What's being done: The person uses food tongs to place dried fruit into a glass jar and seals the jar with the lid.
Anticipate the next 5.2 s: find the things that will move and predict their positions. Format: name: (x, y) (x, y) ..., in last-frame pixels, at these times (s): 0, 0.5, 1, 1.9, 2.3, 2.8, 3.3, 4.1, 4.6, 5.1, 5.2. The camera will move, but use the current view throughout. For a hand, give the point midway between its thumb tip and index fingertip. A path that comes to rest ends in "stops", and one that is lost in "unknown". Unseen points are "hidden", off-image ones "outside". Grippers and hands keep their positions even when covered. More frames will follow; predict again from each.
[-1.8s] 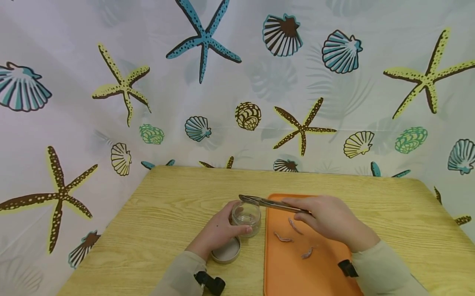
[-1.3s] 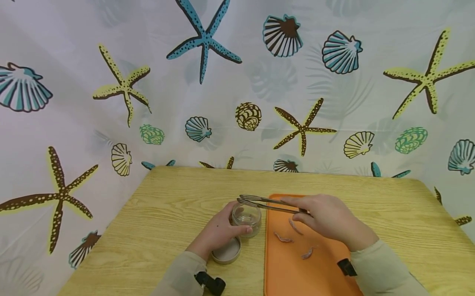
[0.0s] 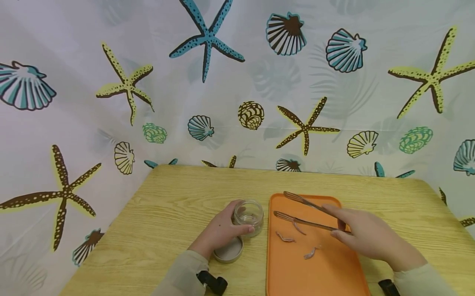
metal food tongs: (318, 216) (327, 228) (326, 229) (326, 230) (326, 230) (317, 222) (307, 218) (292, 211) (284, 210) (289, 211) (292, 213)
dried fruit strip: (298, 227) (298, 227) (298, 227) (298, 226) (298, 222) (290, 216) (280, 210) (262, 204) (254, 203) (253, 215) (253, 215)
right hand: (302, 213) (313, 222) (312, 225) (312, 226) (312, 225) (305, 219) (296, 215) (281, 209) (274, 207) (278, 209) (281, 210)

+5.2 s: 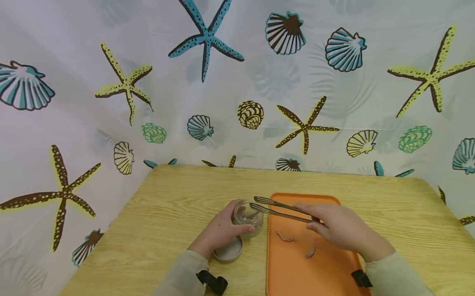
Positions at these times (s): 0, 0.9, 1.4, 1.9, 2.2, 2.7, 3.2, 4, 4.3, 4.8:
metal food tongs: (292, 212) (312, 226) (316, 238) (316, 236) (316, 235) (324, 256) (321, 245) (321, 234) (316, 222) (298, 209)
dried fruit strip: (285, 238) (285, 238) (285, 238) (285, 242) (286, 261) (286, 261) (279, 245) (279, 229) (274, 216) (256, 201)
right hand: (280, 210) (300, 222) (302, 231) (304, 231) (305, 230) (309, 244) (309, 238) (310, 227) (305, 220) (290, 209)

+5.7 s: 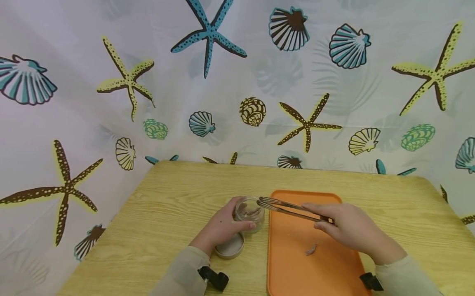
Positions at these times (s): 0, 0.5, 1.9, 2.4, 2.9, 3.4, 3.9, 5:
metal food tongs: (298, 211) (317, 220) (343, 242) (351, 246) (351, 244) (345, 243) (333, 226) (293, 209)
short dried fruit strip: (312, 251) (312, 251) (312, 251) (312, 251) (309, 244) (310, 239) (297, 217) (260, 202)
right hand: (287, 209) (303, 216) (330, 237) (338, 240) (338, 239) (332, 238) (320, 221) (284, 207)

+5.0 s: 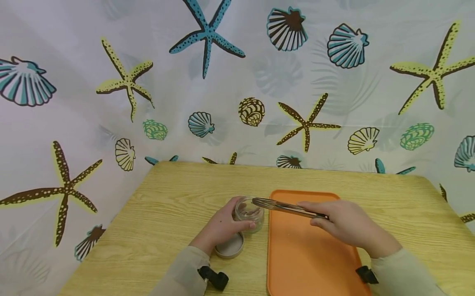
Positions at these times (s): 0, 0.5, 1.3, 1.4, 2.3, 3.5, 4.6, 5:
metal food tongs: (292, 209) (286, 210) (312, 210) (318, 212) (375, 211) (378, 223) (381, 228) (381, 228)
short dried fruit strip: (259, 202) (252, 212) hidden hidden hidden hidden hidden hidden
right hand: (284, 207) (276, 207) (298, 208) (302, 208) (351, 205) (352, 217) (287, 205) (253, 203)

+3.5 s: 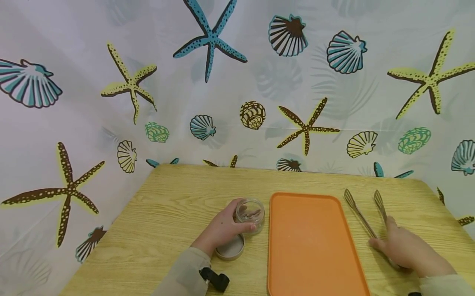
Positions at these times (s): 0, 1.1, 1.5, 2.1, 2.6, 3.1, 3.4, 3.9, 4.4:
small glass jar: hidden (250, 216) (250, 216) (250, 213) (252, 216) (252, 217) (254, 216) (254, 213) (259, 210)
round silver jar lid: (230, 247) (230, 247) (230, 247) (230, 247) (230, 247) (232, 244) (229, 233) (231, 212) (246, 206)
right hand: (352, 220) (287, 207) (254, 205) (239, 207) (240, 208) (240, 208) (242, 207) (239, 205) (238, 205)

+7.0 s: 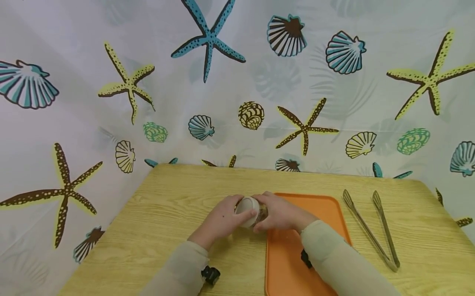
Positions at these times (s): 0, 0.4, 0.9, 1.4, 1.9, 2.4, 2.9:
small glass jar: (260, 212) (263, 212) (260, 212) (261, 212) (261, 212) (260, 214) (250, 221)
left hand: (237, 196) (241, 201) (237, 197) (240, 199) (239, 200) (235, 202) (232, 205)

